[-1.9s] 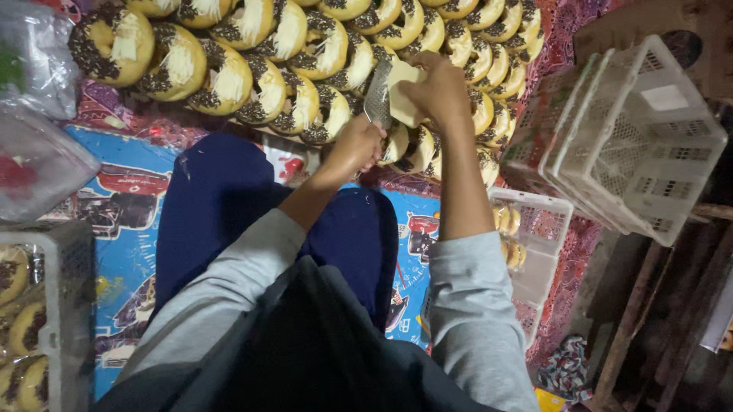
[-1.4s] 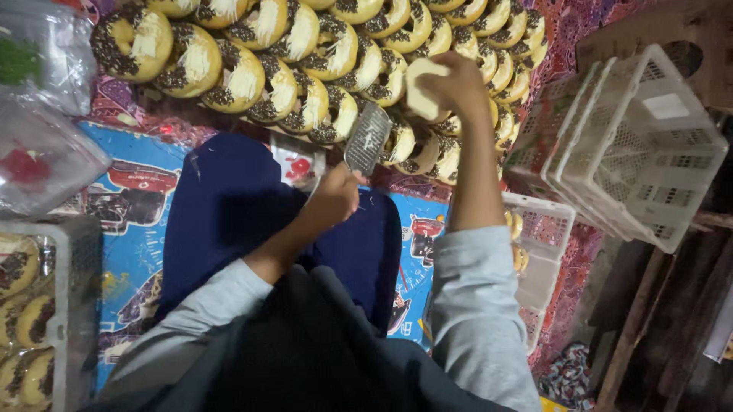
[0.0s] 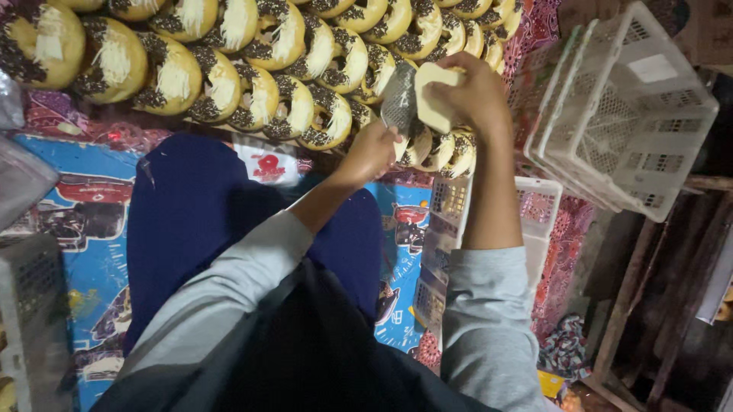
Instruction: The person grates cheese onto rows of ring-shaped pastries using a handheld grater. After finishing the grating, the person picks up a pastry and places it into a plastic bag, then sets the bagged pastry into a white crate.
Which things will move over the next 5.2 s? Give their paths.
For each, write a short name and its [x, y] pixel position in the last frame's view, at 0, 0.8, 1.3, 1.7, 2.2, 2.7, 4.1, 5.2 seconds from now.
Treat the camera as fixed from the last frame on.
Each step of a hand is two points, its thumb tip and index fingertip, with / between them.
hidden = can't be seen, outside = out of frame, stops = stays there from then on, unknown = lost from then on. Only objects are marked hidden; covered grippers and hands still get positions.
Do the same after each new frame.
handheld metal grater: [399, 96] [385, 126] [421, 102] [408, 151] [428, 120] [428, 99] [441, 144] [458, 130]
pale yellow cheese block: [436, 96] [455, 88] [445, 104] [437, 101] [499, 115] [454, 98] [477, 107] [488, 116]
left hand: [394, 129]/[398, 138] [375, 166]/[373, 175] [418, 140]/[421, 146] [399, 185]/[401, 195] [420, 149]/[421, 160] [427, 141]/[429, 145] [427, 186]/[427, 188] [448, 161]/[443, 166]
right hand: [432, 89]/[441, 69] [448, 79]/[457, 65] [442, 96]/[452, 78] [433, 90]/[445, 74] [499, 114]/[511, 98] [451, 93]/[466, 74] [479, 100]/[489, 86] [489, 108]/[498, 101]

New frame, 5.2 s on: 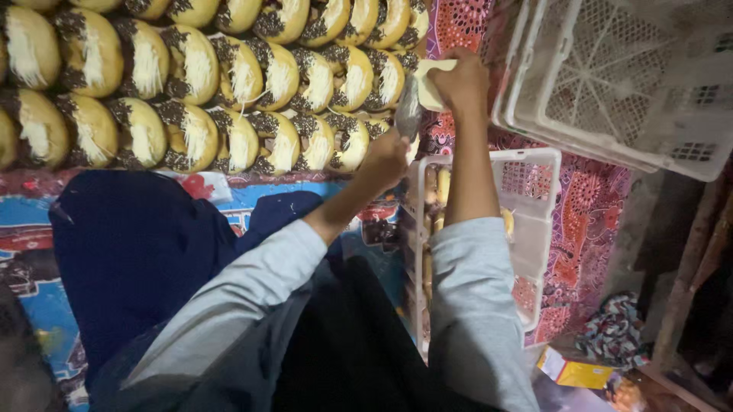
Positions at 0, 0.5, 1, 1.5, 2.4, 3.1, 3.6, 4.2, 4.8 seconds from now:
handheld metal grater: [408, 106] [392, 105] [414, 83] [386, 146] outside outside outside outside outside
pale yellow cheese block: [434, 84] [444, 88] [437, 86] [457, 90] outside outside outside outside outside
left hand: [404, 144]/[401, 151] [385, 147]/[385, 148] [411, 115]/[412, 118] [367, 184]/[371, 190] outside outside outside outside outside/[11, 62]
right hand: [432, 73]/[442, 62] [441, 80]/[448, 68] [437, 80]/[446, 68] [453, 80]/[459, 70] outside outside outside outside outside

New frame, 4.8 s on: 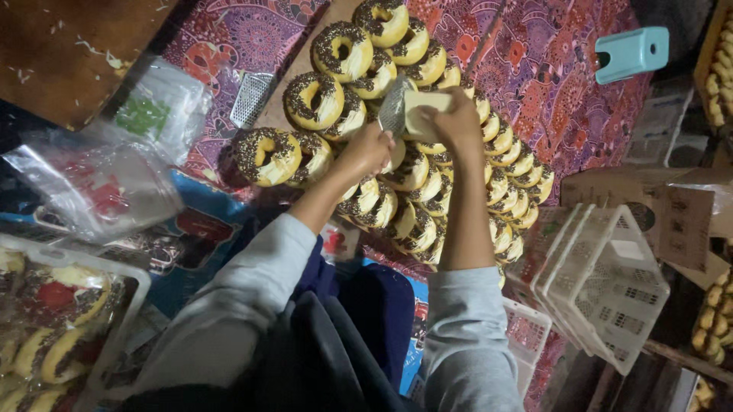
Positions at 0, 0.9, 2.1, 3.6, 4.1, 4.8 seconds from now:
handheld metal grater: [395, 106] [407, 132] [448, 147] [456, 168] [466, 178] [460, 196]
pale yellow cheese block: [426, 114] [455, 127] [472, 157] [471, 162] [507, 176] [484, 176]
left hand: [388, 135]/[389, 145] [395, 162]/[398, 172] [440, 171]/[440, 180] [451, 196]/[451, 201] [456, 202]/[456, 209] [449, 222]/[449, 229]
right hand: [422, 108]/[435, 97] [456, 119]/[462, 111] [472, 150]/[482, 139] [475, 153]/[487, 147] [509, 168]/[513, 161] [487, 169]/[502, 161]

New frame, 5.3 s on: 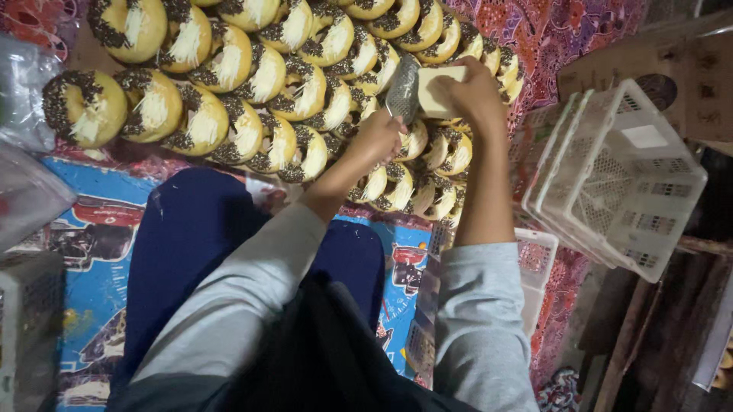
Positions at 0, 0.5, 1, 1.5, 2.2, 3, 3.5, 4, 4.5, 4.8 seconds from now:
handheld metal grater: [403, 88] [394, 110] [424, 106] [427, 108] [446, 113] [432, 148] [461, 120] [445, 141] [476, 129] [466, 130]
pale yellow cheese block: [440, 90] [423, 88] [469, 102] [448, 103] [478, 114] [497, 112] [480, 125] [479, 116] [494, 138] [483, 131]
left hand: [398, 120]/[403, 127] [392, 144]/[394, 154] [415, 138]/[418, 145] [422, 142]/[426, 149] [439, 138]/[440, 148] [419, 183]/[420, 190] [457, 147]/[460, 153] [433, 171]/[435, 178] [466, 155]/[469, 162] [457, 163]/[458, 169]
right hand: [439, 83]/[450, 73] [424, 75]/[442, 64] [469, 92]/[473, 84] [450, 88]/[466, 75] [479, 102]/[485, 94] [495, 99]/[500, 94] [483, 113]/[497, 102] [483, 106]/[492, 99] [499, 127]/[507, 118] [489, 116]/[499, 109]

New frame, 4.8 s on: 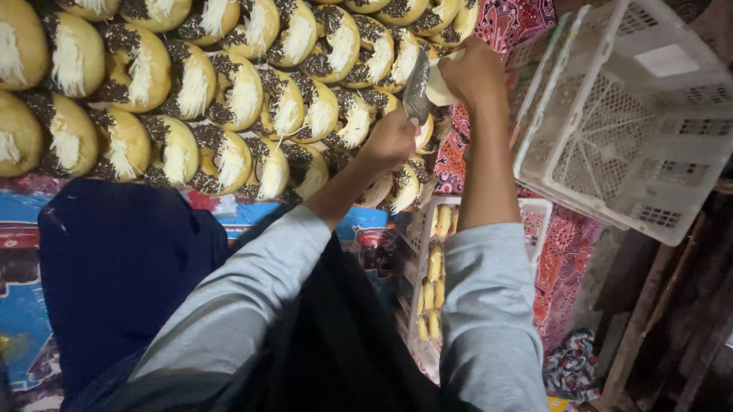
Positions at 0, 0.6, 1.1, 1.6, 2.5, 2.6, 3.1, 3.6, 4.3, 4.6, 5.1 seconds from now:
handheld metal grater: [417, 84] [426, 88] [443, 86] [432, 117] outside outside outside outside outside outside outside
pale yellow cheese block: [442, 80] [476, 77] [462, 86] [466, 83] outside outside outside outside outside outside outside
left hand: [412, 125]/[415, 132] [412, 124]/[415, 133] [439, 121]/[439, 129] [426, 151]/[422, 160] [26, 26]/[65, 41] outside outside outside outside outside outside/[36, 0]
right hand: [445, 61]/[460, 49] [480, 66]/[488, 56] [465, 73]/[474, 65] [469, 68]/[471, 65] outside outside outside outside outside outside outside

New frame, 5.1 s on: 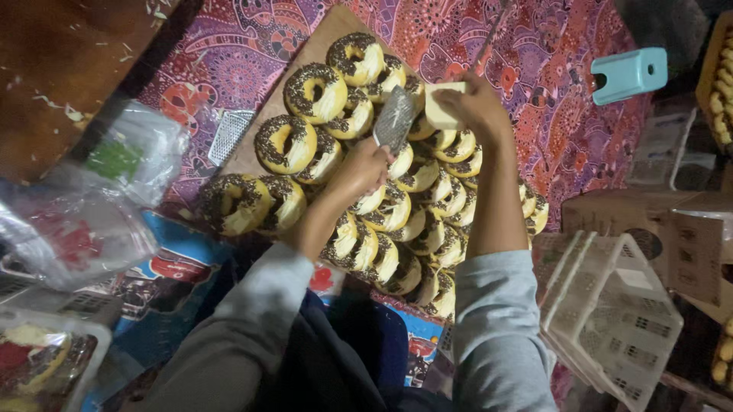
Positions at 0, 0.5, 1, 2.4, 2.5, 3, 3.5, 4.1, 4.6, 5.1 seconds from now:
handheld metal grater: [394, 119] [397, 118] [394, 143] [447, 146] [447, 147] [428, 180] [462, 156] [433, 196] [470, 174] [467, 186]
pale yellow cheese block: [444, 104] [421, 110] [459, 118] [468, 149] [464, 149] [466, 143] [479, 162] [498, 158] [501, 176] [485, 161]
left hand: [384, 154]/[389, 158] [397, 146]/[398, 154] [384, 178]/[388, 186] [442, 172]/[443, 180] [441, 176]/[442, 181] [419, 207]/[418, 216] [458, 179]/[458, 188] [420, 226]/[426, 231] [463, 196]/[463, 204] [455, 212]/[451, 223]
right hand: [437, 96]/[444, 86] [421, 100]/[430, 90] [453, 109]/[460, 101] [466, 143]/[475, 134] [462, 139]/[472, 129] [464, 135]/[471, 126] [479, 155]/[488, 146] [496, 151]/[504, 145] [496, 171]/[513, 160] [482, 159]/[498, 146]

